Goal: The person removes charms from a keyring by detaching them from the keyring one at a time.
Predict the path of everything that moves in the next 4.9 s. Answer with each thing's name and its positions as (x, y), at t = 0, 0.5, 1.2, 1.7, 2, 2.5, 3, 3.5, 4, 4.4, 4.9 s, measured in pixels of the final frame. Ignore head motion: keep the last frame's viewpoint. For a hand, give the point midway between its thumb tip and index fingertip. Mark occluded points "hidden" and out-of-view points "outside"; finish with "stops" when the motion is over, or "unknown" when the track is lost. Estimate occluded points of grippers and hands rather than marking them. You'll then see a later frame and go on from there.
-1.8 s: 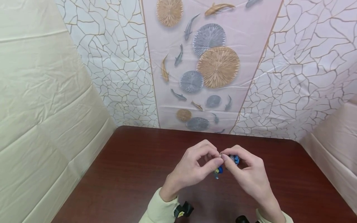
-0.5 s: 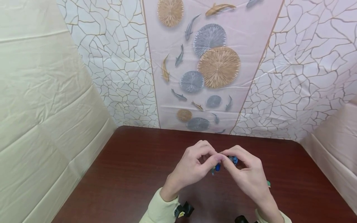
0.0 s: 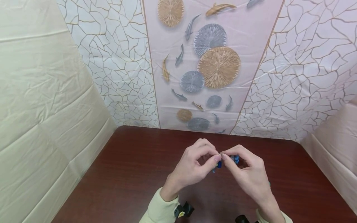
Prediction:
keyring with keys and charms: (218, 164) (219, 166) (221, 162) (212, 161) (209, 161) (205, 153) (207, 151) (204, 151) stops
bright blue charm: (235, 160) (236, 160) (239, 158) (238, 158) (243, 159) (253, 162) (256, 171) (250, 182) stops
left hand: (223, 158) (223, 159) (224, 158) (218, 152) (217, 151) (211, 143) (213, 144) (210, 142) stops
right hand: (225, 156) (225, 157) (227, 154) (229, 154) (234, 156) (245, 159) (250, 167) (248, 174) (248, 176) (249, 172) (246, 166)

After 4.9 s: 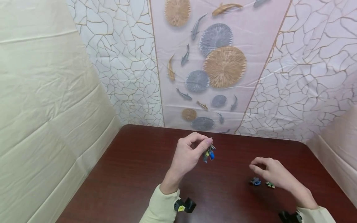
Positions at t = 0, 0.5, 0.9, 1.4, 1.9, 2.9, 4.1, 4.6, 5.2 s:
keyring with keys and charms: (209, 153) (209, 152) (208, 153) (208, 152) (207, 149) (214, 146) (215, 157) (221, 159) (222, 157)
slender gray-blue charm: hidden hidden hidden hidden hidden (213, 161) (226, 173) (235, 173) (237, 174)
left hand: (215, 141) (214, 140) (213, 139) (214, 139) (213, 138) (216, 142) (221, 152) (224, 155) (224, 156)
right hand: (251, 166) (246, 162) (236, 162) (221, 158) (213, 152) (218, 152) (221, 157) (229, 156) (229, 155)

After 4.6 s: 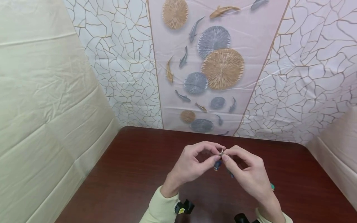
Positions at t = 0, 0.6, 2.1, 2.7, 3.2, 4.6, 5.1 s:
keyring with keys and charms: (219, 161) (220, 159) (223, 162) (225, 164) stops
left hand: (222, 157) (221, 158) (222, 161) (223, 162) (222, 163) (218, 166) (219, 166)
right hand: (226, 158) (226, 157) (228, 159) (231, 158) (233, 157) (229, 163) (229, 164)

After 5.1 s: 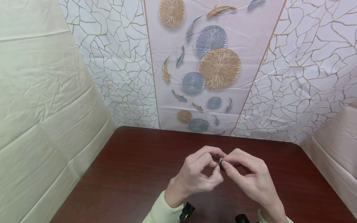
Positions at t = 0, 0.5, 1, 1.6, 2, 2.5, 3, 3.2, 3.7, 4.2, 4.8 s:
keyring with keys and charms: (221, 165) (224, 169) (223, 167) (216, 160) (221, 165) (218, 169) (216, 170) (215, 171) (212, 171) (211, 170) (212, 173)
left hand: (216, 167) (222, 164) (221, 164) (216, 160) (222, 159) (223, 155) (219, 157) (218, 157) (216, 159) (212, 159) (218, 161)

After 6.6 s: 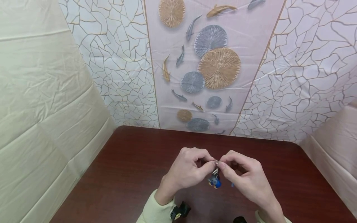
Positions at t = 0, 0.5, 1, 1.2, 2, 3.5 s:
keyring with keys and charms: (215, 177) (216, 177) (214, 176) (214, 171) (213, 169) (210, 168)
slender gray-blue charm: (233, 185) (231, 185) (230, 185) (233, 183) (247, 185) (247, 190)
right hand: (223, 166) (222, 166) (222, 166) (226, 166) (241, 174) (246, 183)

